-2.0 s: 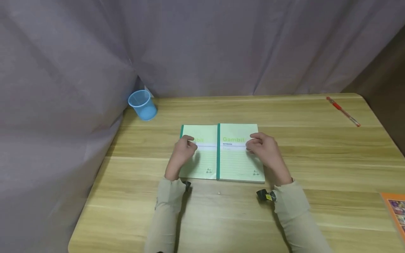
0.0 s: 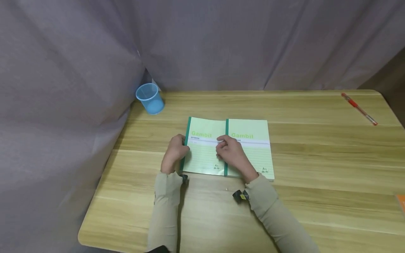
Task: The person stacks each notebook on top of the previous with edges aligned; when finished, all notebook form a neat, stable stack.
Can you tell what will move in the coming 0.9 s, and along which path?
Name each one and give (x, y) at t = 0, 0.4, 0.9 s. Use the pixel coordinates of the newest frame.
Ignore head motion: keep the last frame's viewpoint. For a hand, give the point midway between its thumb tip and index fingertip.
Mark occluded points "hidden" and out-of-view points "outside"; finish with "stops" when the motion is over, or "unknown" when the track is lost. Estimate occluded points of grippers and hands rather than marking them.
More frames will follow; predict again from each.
light green notebook: (205, 146) (204, 144) (201, 139)

